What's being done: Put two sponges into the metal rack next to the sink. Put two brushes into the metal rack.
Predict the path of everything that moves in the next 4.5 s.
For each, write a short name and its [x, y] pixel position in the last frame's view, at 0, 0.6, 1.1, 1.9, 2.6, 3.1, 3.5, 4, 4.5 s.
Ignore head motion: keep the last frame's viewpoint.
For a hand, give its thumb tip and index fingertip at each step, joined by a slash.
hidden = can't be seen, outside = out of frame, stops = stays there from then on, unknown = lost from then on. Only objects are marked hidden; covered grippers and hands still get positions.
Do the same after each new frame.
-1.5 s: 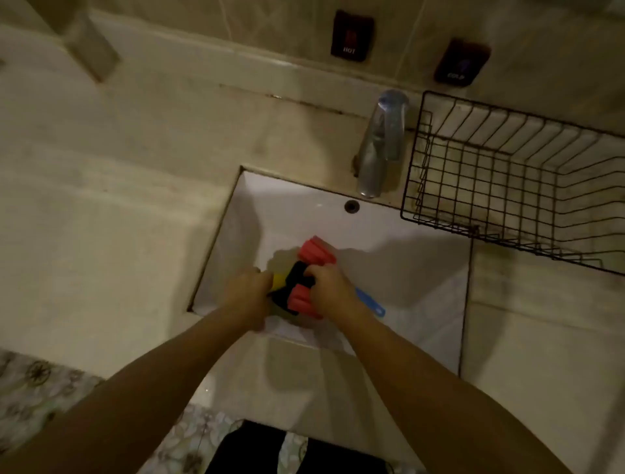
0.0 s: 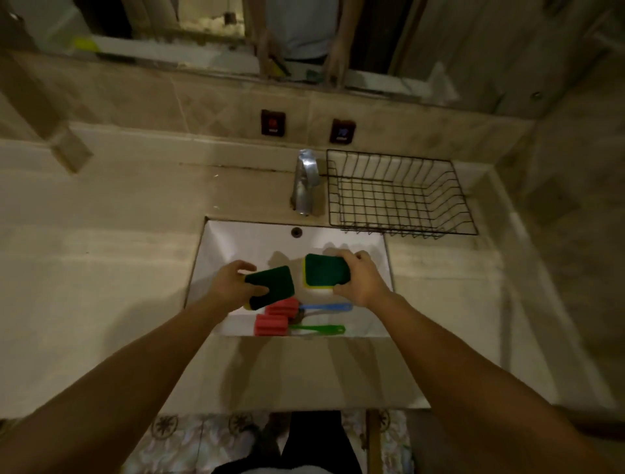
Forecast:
green and yellow sponge: [270, 287] [351, 236] [374, 212] [368, 209] [368, 202] [359, 180] [357, 184] [360, 177] [360, 177]
green and yellow sponge: [326, 271] [393, 212] [377, 178] [353, 183] [358, 190] stops
left hand: [267, 292]/[256, 274] [347, 231]/[342, 224] [371, 207]/[362, 203] [367, 201]/[358, 197] [362, 190]/[353, 192] [359, 194]/[357, 197] [359, 194]/[357, 195] [346, 216]/[349, 218] [314, 309]/[314, 303]
right hand: [334, 293]/[332, 255] [397, 228]/[404, 196] [378, 187]/[379, 175] [358, 192]/[363, 179] [379, 196]/[375, 196] [371, 173]/[371, 177] [363, 173]/[373, 177] [366, 201]/[362, 205] [320, 300]/[314, 298]

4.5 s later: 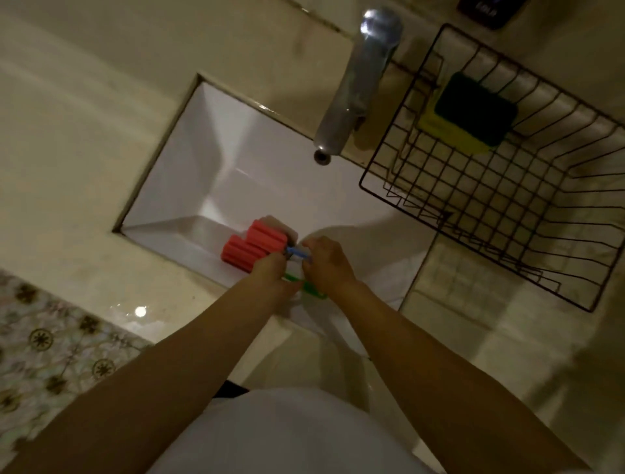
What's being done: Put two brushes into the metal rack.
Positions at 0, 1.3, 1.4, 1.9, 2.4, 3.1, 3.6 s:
red sponge brush with blue handle: [288, 248] [410, 307] [462, 293] [507, 179] [500, 159] outside outside
red sponge brush with green handle: [262, 264] [361, 264] [384, 261] [440, 221] [439, 218] [487, 184] [430, 196]
left hand: [295, 268]/[296, 263] [385, 307]/[392, 313] [405, 304]/[414, 313] [467, 236]/[479, 247] [467, 229]/[476, 234] [489, 237]/[496, 244] [421, 211]/[427, 223]
right hand: [309, 260]/[306, 250] [443, 281]/[431, 272] [484, 266]/[470, 263] [502, 191]/[487, 185] [484, 180]/[472, 170] [495, 202]/[483, 192] [440, 205]/[432, 204]

